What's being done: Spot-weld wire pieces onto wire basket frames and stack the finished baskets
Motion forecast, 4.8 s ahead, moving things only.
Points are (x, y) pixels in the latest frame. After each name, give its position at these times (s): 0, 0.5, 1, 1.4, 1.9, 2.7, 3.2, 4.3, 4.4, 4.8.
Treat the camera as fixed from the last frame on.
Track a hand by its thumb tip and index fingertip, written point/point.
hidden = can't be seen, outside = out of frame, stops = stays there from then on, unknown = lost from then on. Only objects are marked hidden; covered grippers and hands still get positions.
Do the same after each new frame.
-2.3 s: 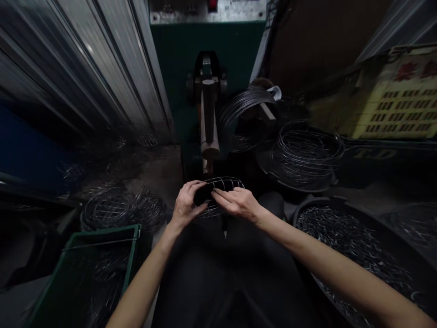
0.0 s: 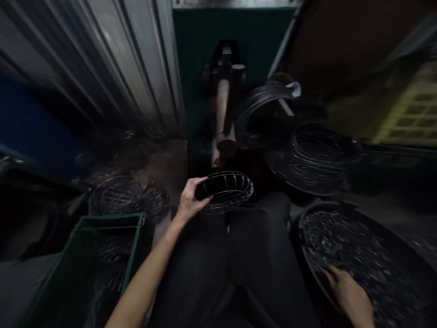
round wire basket frame: (224, 190) (228, 191) (231, 196) (228, 193) (228, 188) (225, 178) (219, 181) (228, 193) (229, 189) (232, 192)
short wire piece: hidden (276, 230) (229, 188) (224, 185) (224, 181) (222, 173) hidden hidden hidden hidden
short wire piece: hidden hidden hidden hidden hidden hidden hidden (284, 247) (293, 250) (241, 201)
left hand: (211, 196)/(207, 180) (216, 194)/(215, 178) (217, 199)/(219, 182) (215, 197)/(216, 180) (215, 193)/(213, 177) (208, 184)/(210, 168) (203, 191)/(192, 172) (214, 195)/(211, 178) (214, 195)/(213, 177) (217, 196)/(222, 180)
right hand: (327, 270)/(325, 274) (284, 228)/(279, 226) (233, 200)/(225, 192) (233, 196)/(223, 194) (231, 192)/(223, 190) (225, 184)/(216, 181) (318, 257)/(314, 250) (294, 251)/(289, 247) (295, 254)/(290, 252) (250, 205)/(245, 200)

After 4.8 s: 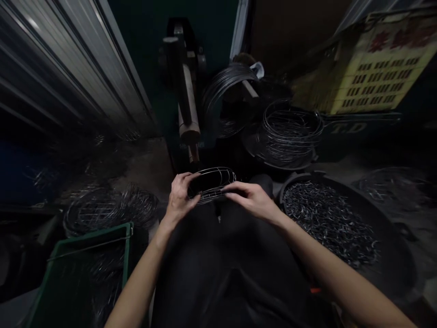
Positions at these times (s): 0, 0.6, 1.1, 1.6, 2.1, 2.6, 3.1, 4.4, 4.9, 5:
round wire basket frame: (211, 184) (207, 186) (205, 183) (202, 177) (202, 173) (198, 177) (202, 182) (206, 184) (204, 178) (204, 177)
short wire piece: (220, 191) (204, 178) (202, 176) (198, 170) (197, 168) hidden hidden hidden hidden hidden
left hand: (198, 191)/(198, 175) (193, 193)/(191, 176) (191, 191)/(189, 174) (188, 185)/(185, 169) (187, 182)/(184, 166) (187, 187)/(172, 170) (190, 190)/(182, 173) (195, 191)/(192, 174) (193, 187)/(188, 171) (192, 186)/(188, 171)
right hand: (229, 193)/(224, 190) (212, 189)/(201, 189) (210, 187)/(201, 187) (206, 181)/(199, 181) (202, 178)/(194, 178) (292, 220)/(291, 216) (307, 230)/(307, 229) (209, 188)/(200, 186) (209, 183)/(200, 184) (209, 183)/(200, 184)

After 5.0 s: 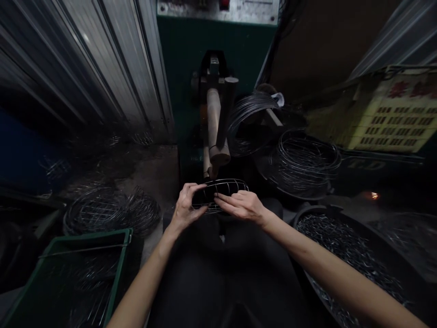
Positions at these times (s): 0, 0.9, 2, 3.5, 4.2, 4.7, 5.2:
round wire basket frame: (221, 195) (219, 189) (210, 189) (226, 214) (225, 207) (223, 208) (223, 201)
short wire piece: hidden hidden hidden (273, 260) (256, 222) (220, 201) (220, 193)
left hand: (206, 203)/(205, 186) (203, 198)/(205, 182) (194, 201)/(180, 182) (215, 218)/(210, 201) (214, 211)/(213, 195) (213, 213)/(212, 196) (210, 206)/(209, 191)
right hand: (226, 203)/(216, 202) (221, 199)/(214, 196) (310, 250)/(309, 244) (286, 262)/(283, 260) (261, 231)/(258, 225) (223, 214)/(220, 207) (224, 206)/(219, 201)

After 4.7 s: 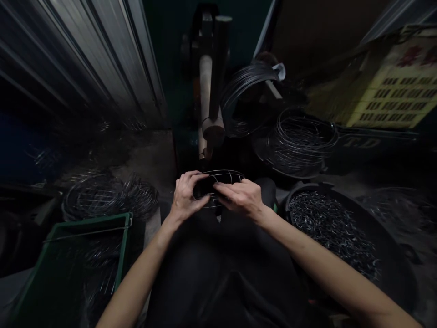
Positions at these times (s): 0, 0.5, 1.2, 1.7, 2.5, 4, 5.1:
round wire basket frame: (218, 188) (219, 181) (217, 179) (215, 175) (215, 174) (216, 172) (212, 171)
short wire piece: (215, 180) (215, 172) (212, 171) (211, 167) (213, 167) (210, 172) (208, 168)
left hand: (208, 193)/(207, 177) (205, 186)/(204, 171) (202, 184)/(200, 169) (203, 181)/(199, 166) (204, 180)/(200, 166) (203, 182)/(198, 168) (201, 180)/(195, 166)
right hand: (219, 193)/(215, 186) (219, 185)/(214, 181) (216, 186)/(208, 182) (214, 182)/(210, 177) (214, 181)/(210, 176) (214, 178)/(211, 177) (212, 174)/(211, 173)

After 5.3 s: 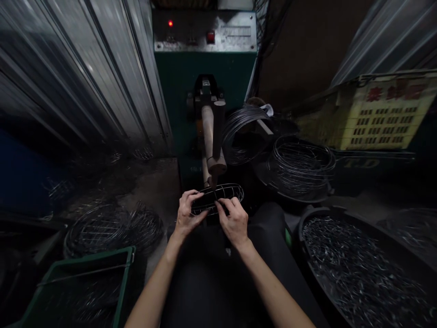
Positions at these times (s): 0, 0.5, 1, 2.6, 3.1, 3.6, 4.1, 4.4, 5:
round wire basket frame: (217, 199) (216, 196) (217, 195) (218, 203) (228, 219) (230, 220) (224, 217) (222, 209) (217, 199)
short wire piece: hidden hidden hidden hidden (321, 248) (228, 213) (224, 205) (218, 200) (215, 193)
left hand: (207, 208)/(202, 195) (205, 206)/(202, 193) (207, 206)/(204, 193) (204, 211)/(193, 194) (214, 222)/(210, 205) (215, 225)/(218, 208) (213, 222)/(211, 204) (210, 217)/(207, 200) (206, 205)/(205, 191)
right hand: (219, 202)/(217, 202) (218, 201)/(216, 200) (220, 200)/(217, 200) (317, 273)/(317, 269) (323, 253)/(320, 249) (234, 223)/(227, 216) (231, 218)/(221, 214) (227, 214)/(216, 212) (224, 206)/(214, 203)

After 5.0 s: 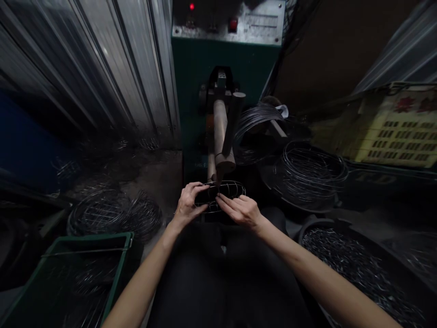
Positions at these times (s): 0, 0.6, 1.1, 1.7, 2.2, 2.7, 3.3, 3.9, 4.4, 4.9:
round wire basket frame: (220, 196) (216, 197) (222, 216) (229, 217) (232, 215) (231, 216) (230, 216) (226, 206) (223, 200) (221, 195)
short wire piece: hidden hidden hidden (266, 238) (236, 214) (234, 207) (226, 206) (224, 199) (220, 193) (218, 191)
left hand: (207, 201)/(208, 187) (200, 205)/(192, 181) (205, 221)/(193, 199) (215, 217)/(215, 202) (219, 222)/(227, 207) (219, 221)/(222, 205) (214, 218)/(214, 202) (212, 210)/(210, 195) (209, 205)/(207, 190) (208, 201)/(206, 186)
right hand: (226, 204)/(216, 200) (263, 219)/(257, 207) (321, 298)/(319, 299) (278, 245)/(270, 243) (242, 221)/(236, 214) (235, 226)/(228, 215) (234, 223)/(224, 217) (228, 212)/(221, 207) (224, 207)/(218, 203) (220, 202)/(216, 199)

